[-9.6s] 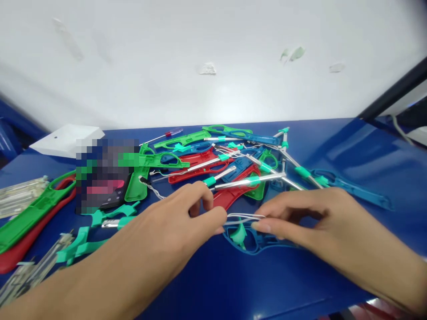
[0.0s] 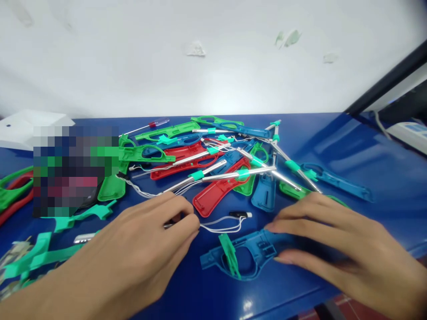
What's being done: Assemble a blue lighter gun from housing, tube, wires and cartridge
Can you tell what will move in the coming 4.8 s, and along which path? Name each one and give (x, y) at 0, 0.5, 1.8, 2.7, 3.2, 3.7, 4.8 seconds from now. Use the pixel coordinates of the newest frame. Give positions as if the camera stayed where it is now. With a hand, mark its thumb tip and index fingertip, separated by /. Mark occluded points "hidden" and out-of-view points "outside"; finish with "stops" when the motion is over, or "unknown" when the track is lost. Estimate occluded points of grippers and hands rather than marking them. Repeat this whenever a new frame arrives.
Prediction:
metal tube with white wires and black igniter: hidden (194, 228) (198, 224) (197, 216) (201, 213) (199, 221) (203, 219)
blue lighter housing half with teal trigger: (266, 246) (254, 252) stops
right hand: (278, 253)/(268, 237) (255, 224)/(243, 214) (208, 225)/(208, 227) (225, 216)/(221, 227) (223, 234)/(229, 240) (227, 244)/(236, 260) (219, 224)/(244, 259)

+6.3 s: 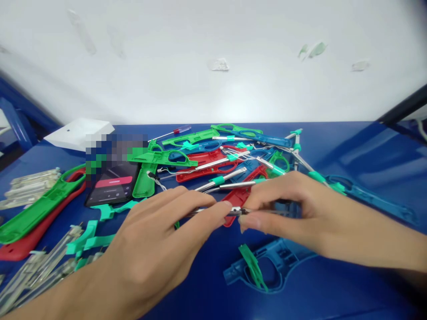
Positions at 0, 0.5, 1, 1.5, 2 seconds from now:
left hand: (204, 217)/(225, 212) (202, 218)/(222, 214) (201, 221)/(229, 221) (193, 226)/(230, 214) (192, 227)/(231, 220)
right hand: (237, 228)/(250, 237) (239, 222)/(237, 227) (241, 230)/(253, 249) (241, 227)/(257, 248) (238, 234)/(245, 249)

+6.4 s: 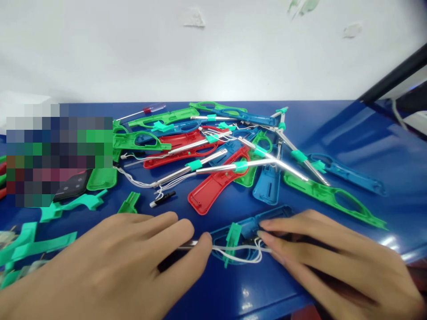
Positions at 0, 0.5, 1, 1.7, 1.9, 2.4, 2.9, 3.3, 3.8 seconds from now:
metal tube with white wires and black igniter: (204, 246) (204, 245) (200, 237) (199, 235) (198, 234) (199, 232) (198, 235) (198, 232) (193, 229)
right hand: (287, 264)/(263, 243) (267, 261)/(260, 240) (258, 244)/(249, 243) (262, 250)/(250, 246) (265, 247)/(249, 245) (246, 229)/(253, 235) (254, 227)/(246, 237) (260, 230)/(246, 232) (260, 229)/(254, 238)

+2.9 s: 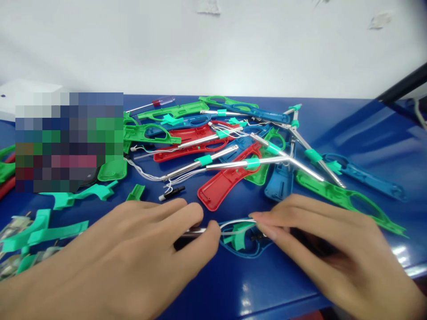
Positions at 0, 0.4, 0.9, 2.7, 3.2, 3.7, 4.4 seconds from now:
metal tube with white wires and black igniter: (208, 230) (208, 227) (202, 224) (199, 224) stops
left hand: (198, 244)/(206, 239) (198, 238)/(212, 231) (189, 230)/(208, 235) (185, 219)/(207, 239) unknown
right hand: (266, 225)/(257, 235) (271, 228)/(257, 230) (272, 228)/(265, 236) (283, 236)/(256, 231) unknown

